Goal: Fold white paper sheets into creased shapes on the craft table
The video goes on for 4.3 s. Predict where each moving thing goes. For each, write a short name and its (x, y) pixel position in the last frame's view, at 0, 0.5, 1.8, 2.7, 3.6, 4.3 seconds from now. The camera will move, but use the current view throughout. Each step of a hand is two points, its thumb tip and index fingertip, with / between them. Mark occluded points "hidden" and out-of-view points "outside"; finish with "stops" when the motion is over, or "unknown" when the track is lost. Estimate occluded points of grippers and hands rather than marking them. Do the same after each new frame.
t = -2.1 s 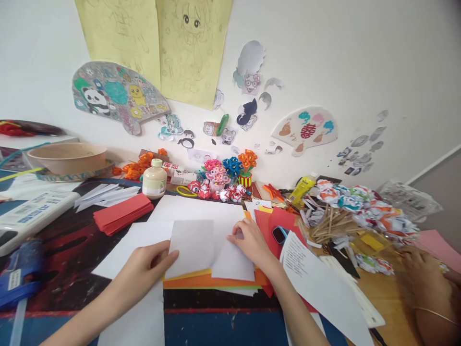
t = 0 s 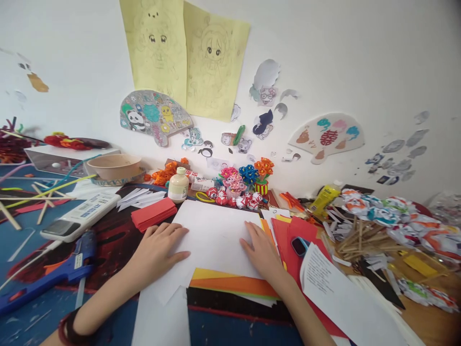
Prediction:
stack of white paper squares: (167, 271) (170, 274) (220, 267) (232, 241) (233, 224) (221, 239)
left hand: (189, 249)/(190, 232) (184, 242)/(176, 244) (217, 261)/(214, 240) (234, 236)/(234, 224) (224, 222)/(224, 216) (207, 225)/(200, 231)
right hand: (244, 239)/(246, 222) (236, 246)/(229, 235) (249, 240)/(239, 230) (241, 253)/(249, 219) unknown

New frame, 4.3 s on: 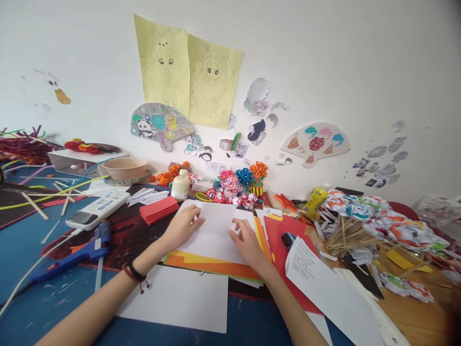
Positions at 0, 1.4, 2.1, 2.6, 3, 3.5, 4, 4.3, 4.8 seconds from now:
stack of white paper squares: (215, 228) (130, 249) (125, 248) (120, 247) stops
white rectangular paper strip: (179, 298) (265, 275) (279, 267) stops
large white paper sheet: (210, 242) (210, 242) (210, 242) (210, 242) (212, 230) (214, 226) (211, 240) (210, 241) (222, 256)
left hand: (204, 216)/(198, 221) (123, 230)/(119, 233) unknown
right hand: (232, 230)/(232, 231) (282, 266)/(281, 260) unknown

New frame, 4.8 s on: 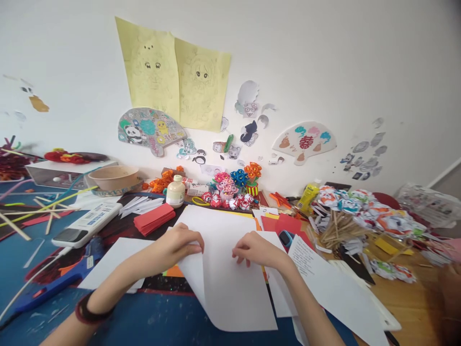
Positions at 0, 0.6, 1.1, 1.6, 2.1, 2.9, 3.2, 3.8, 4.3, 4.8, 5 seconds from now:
large white paper sheet: (225, 264) (219, 262) (210, 270) (210, 269) (210, 250) (209, 239) (207, 243) (203, 238) (200, 238) (190, 237) (189, 238)
left hand: (202, 244)/(200, 253) (174, 233)/(175, 236) (165, 247)/(158, 239) (175, 234)/(168, 228) (186, 212)/(183, 213) (226, 262)/(230, 257) (195, 239)/(206, 228) (199, 253)/(210, 239) (192, 251)/(200, 243) (180, 257)/(189, 247) (176, 261)/(188, 248)
right hand: (236, 251)/(235, 261) (231, 245)/(227, 232) (230, 247)/(229, 230) (230, 247)/(229, 232) (235, 239)/(231, 228) (225, 242)/(216, 229) (229, 243)/(217, 230) (210, 244)/(205, 228) (211, 242)/(206, 230) (202, 247)/(199, 237) (202, 248)/(198, 237)

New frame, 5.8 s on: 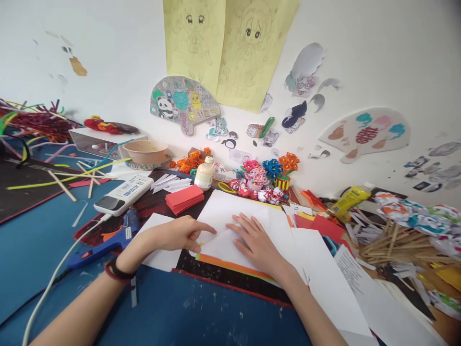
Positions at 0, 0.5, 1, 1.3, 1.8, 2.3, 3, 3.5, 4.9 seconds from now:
large white paper sheet: (234, 229) (237, 229) (234, 228) (234, 228) (234, 229) (234, 229) (234, 229) (235, 228) (243, 231)
left hand: (203, 250)/(217, 235) (200, 250)/(215, 234) (197, 248)/(213, 233) (198, 243)/(213, 233) (198, 247)/(213, 232) (195, 246)/(215, 231) (201, 247)/(215, 232) (201, 243)/(217, 232) (221, 244)/(239, 240)
right hand: (236, 240)/(227, 226) (231, 249)/(211, 243) (223, 252)/(206, 246) (222, 253)/(206, 246) (222, 254)/(207, 246) (223, 254)/(207, 247) (223, 256)/(206, 247) (251, 254)/(231, 252) (268, 259)/(246, 250)

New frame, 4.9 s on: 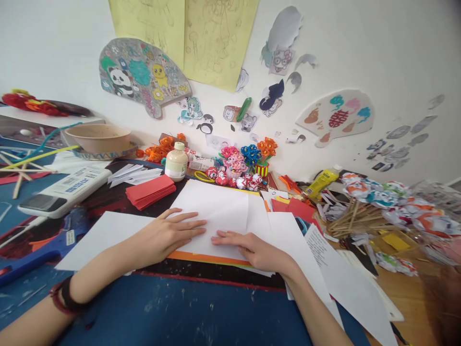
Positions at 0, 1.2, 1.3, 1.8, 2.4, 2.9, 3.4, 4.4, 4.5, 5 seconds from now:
left hand: (189, 239)/(209, 232) (190, 240)/(210, 234) (190, 239)/(210, 234) (190, 239)/(210, 232) (187, 236)/(208, 231) (195, 253)/(213, 252) (187, 246)/(205, 254) (126, 269)/(179, 250) (122, 272)/(175, 250) (147, 264)/(173, 252)
right hand: (239, 248)/(216, 242) (241, 248)/(216, 244) (241, 248)/(217, 244) (243, 248)/(218, 243) (243, 248)/(218, 243) (238, 246)/(217, 244) (229, 263)/(215, 245) (202, 266)/(192, 251) stops

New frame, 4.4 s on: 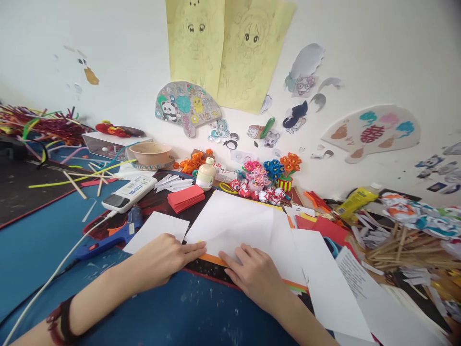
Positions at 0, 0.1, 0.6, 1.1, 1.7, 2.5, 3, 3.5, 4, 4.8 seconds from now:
large white paper sheet: (237, 232) (237, 232) (239, 230) (240, 230) (244, 231) (249, 234) (250, 235) (247, 232) (244, 230) (250, 252)
left hand: (170, 258)/(210, 250) (167, 261)/(207, 250) (185, 257)/(204, 252) (192, 261)/(222, 241) (232, 230)/(249, 225) (264, 212)/(271, 213) (252, 220)/(265, 215) (206, 246)/(230, 233) (190, 261)/(197, 258) (249, 228)/(242, 230)
right hand: (229, 268)/(221, 254) (230, 268)/(221, 254) (231, 267)/(222, 254) (232, 269)/(225, 255) (233, 270)/(226, 254) (235, 268)/(228, 253) (235, 267)/(226, 252) (233, 269)/(226, 254) (234, 267)/(226, 256) (272, 235)/(262, 231)

